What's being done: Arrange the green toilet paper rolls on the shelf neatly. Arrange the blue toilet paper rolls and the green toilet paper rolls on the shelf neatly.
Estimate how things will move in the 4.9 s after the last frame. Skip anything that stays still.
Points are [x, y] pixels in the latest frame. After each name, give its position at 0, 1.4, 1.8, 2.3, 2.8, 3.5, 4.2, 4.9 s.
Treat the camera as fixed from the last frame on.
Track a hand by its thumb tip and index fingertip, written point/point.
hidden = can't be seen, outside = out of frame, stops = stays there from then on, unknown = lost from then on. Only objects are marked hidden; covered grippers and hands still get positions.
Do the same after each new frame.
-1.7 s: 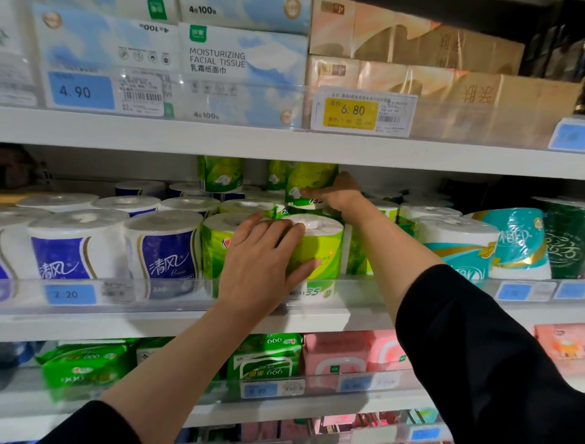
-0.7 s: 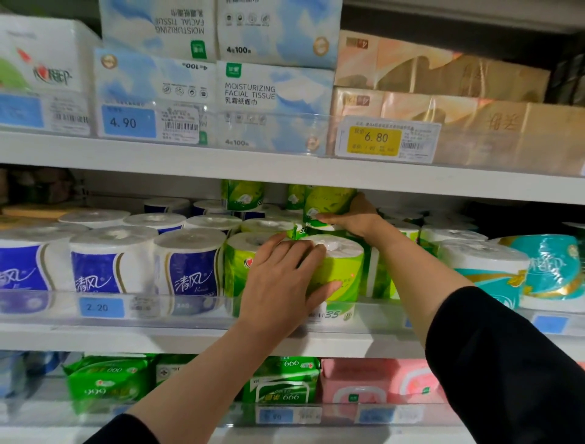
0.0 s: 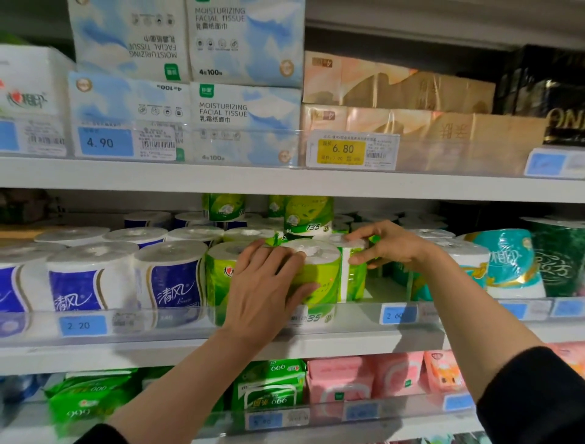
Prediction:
teal and white toilet paper roll: [460, 263] [460, 263] [460, 263] [460, 263] [430, 271] [432, 280] [344, 323] [342, 309]
green toilet paper roll: hidden [367, 232] [365, 237] [372, 243] [375, 254] [376, 256] [377, 259] [380, 248]
left hand: [315, 276]/[296, 259] [313, 278]/[292, 257] [312, 280]/[291, 256] [313, 279]/[292, 256] [313, 276]/[296, 245] [450, 324]/[378, 217] [358, 352]/[290, 262] [342, 337]/[277, 264]
right hand: [348, 264]/[342, 242] [375, 241]/[373, 224] [366, 258]/[378, 215] [379, 251]/[375, 229] [405, 268]/[423, 240] [407, 264]/[454, 224] [387, 265]/[363, 225] [386, 268]/[370, 220]

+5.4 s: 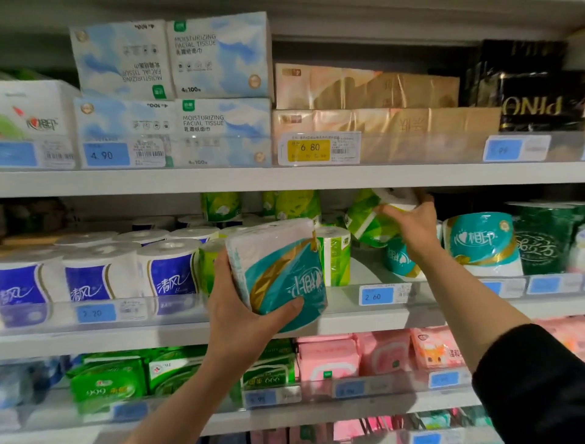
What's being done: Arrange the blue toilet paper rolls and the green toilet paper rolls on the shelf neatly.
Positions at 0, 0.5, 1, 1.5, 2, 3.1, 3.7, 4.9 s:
teal and white toilet paper roll: [277, 275] [268, 276] [257, 280] [265, 281] [255, 275] [147, 286] [82, 294] [153, 284]
green toilet paper roll: [379, 217] [379, 219] [375, 220] [369, 217] [367, 217] [327, 243] [177, 245] [341, 242]
left hand: [306, 308]/[258, 255] [292, 311]/[246, 251] [282, 316]/[234, 255] [295, 310]/[241, 255] [280, 306]/[231, 252] [163, 316]/[113, 263] [94, 324]/[43, 273] [161, 330]/[110, 256]
right hand: [375, 209]/[398, 197] [374, 206]/[387, 204] [366, 224]/[386, 209] [358, 217]/[381, 205] [354, 215]/[380, 205] [298, 239]/[356, 228] [156, 240]/[217, 226] [325, 236]/[377, 237]

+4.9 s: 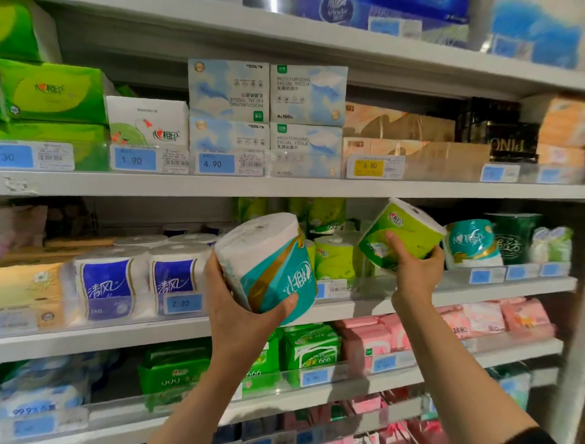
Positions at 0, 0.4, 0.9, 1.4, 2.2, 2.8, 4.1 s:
teal and white toilet paper roll: [267, 269] [298, 270] [320, 265] [337, 260] [345, 256] [352, 251] [337, 255]
green toilet paper roll: [401, 236] [393, 224] [393, 227] [396, 227] [398, 223] [394, 222] [407, 225]
left hand: [297, 299]/[234, 246] [327, 304]/[272, 248] [351, 294]/[295, 242] [365, 286]/[310, 237] [371, 282]/[319, 233] [376, 274]/[332, 232] [363, 280]/[309, 235]
right hand: [386, 232]/[416, 235] [377, 219]/[407, 215] [386, 231]/[399, 219] [386, 230]/[396, 217] [402, 226]/[403, 216] [395, 218]/[398, 214] [396, 221]/[415, 218]

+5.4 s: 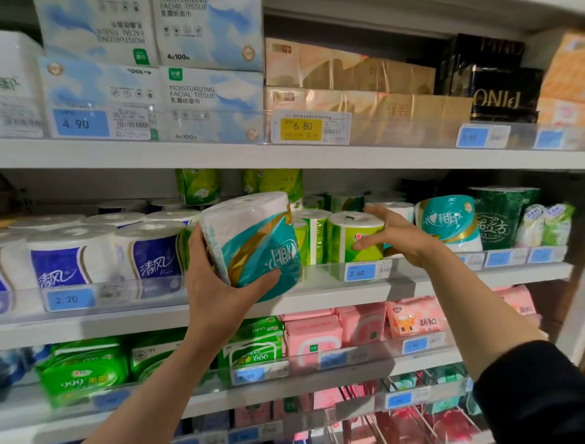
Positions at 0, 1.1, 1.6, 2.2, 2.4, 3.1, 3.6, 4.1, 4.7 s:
teal and white toilet paper roll: [251, 246] [252, 244] [249, 246] [253, 242] [257, 241] [254, 245] [255, 244] [256, 244] [275, 240]
green toilet paper roll: [355, 240] [342, 194] [334, 194] [332, 194] [332, 193] [331, 190] [322, 189] stops
left hand: [277, 274]/[221, 222] [279, 274]/[225, 216] [274, 275]/[224, 218] [278, 267]/[226, 215] [283, 268]/[230, 216] [278, 269]/[235, 220] [284, 257]/[230, 217] [283, 263]/[230, 219] [297, 265]/[251, 214]
right hand: [353, 248]/[361, 216] [318, 177]/[355, 173] [330, 196]/[347, 195] unknown

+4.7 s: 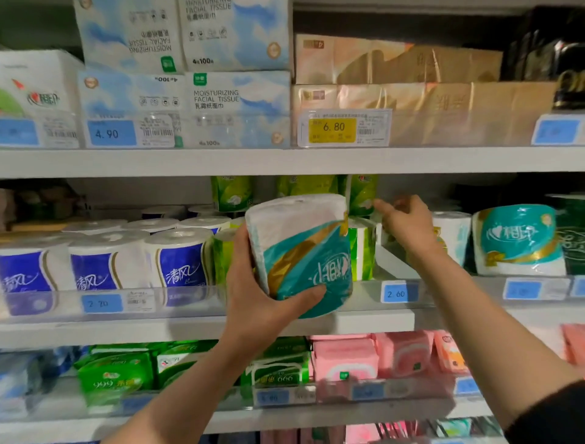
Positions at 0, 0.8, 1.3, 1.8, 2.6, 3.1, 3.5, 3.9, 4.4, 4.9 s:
teal and white toilet paper roll: [299, 255] [391, 232] [394, 244] [403, 252] stops
green toilet paper roll: [362, 249] [362, 249] [362, 249] [361, 250] [357, 252] [357, 253] [362, 251] [356, 253] [371, 219] [380, 229]
left hand: [322, 285]/[273, 224] [339, 270]/[337, 233] [351, 272]/[345, 235] [340, 278]/[334, 239] [332, 261]/[330, 235] [328, 262]/[326, 237] [341, 257]/[339, 234] [322, 261]/[321, 236] [323, 265]/[320, 237] [389, 240]/[361, 195]
right hand: [371, 198]/[385, 201] [393, 244]/[441, 191] [398, 256]/[424, 223] [354, 241]/[346, 215] [363, 244]/[344, 231] [351, 242]/[347, 221] [369, 220]/[357, 214] [347, 246]/[347, 218] [382, 234]/[399, 210] [407, 249]/[390, 247]

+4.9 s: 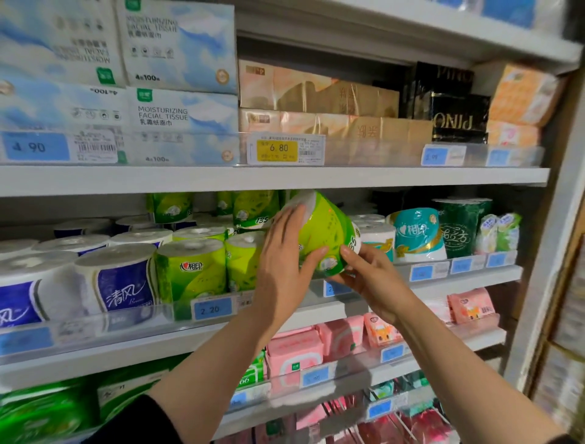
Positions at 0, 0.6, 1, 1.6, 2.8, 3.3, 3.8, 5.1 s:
green toilet paper roll: [320, 234] [330, 241] [314, 234] [309, 264] [309, 269] stops
teal and white toilet paper roll: [417, 234] [417, 234] [417, 234] [417, 234] [411, 231] [410, 238] [404, 233] [399, 237]
left hand: [329, 244]/[303, 206] [324, 232]/[322, 203] [259, 260]/[244, 245] [257, 261]/[240, 249] [357, 248]/[360, 219] [349, 250]/[360, 225] [349, 249]/[362, 222] [355, 222]/[350, 217]
right hand: [342, 250]/[328, 249] [316, 262]/[335, 200] [305, 244]/[328, 209] [300, 265]/[307, 248] [401, 232]/[404, 219] [399, 234]/[416, 204] [396, 236]/[413, 217] [376, 239]/[382, 220]

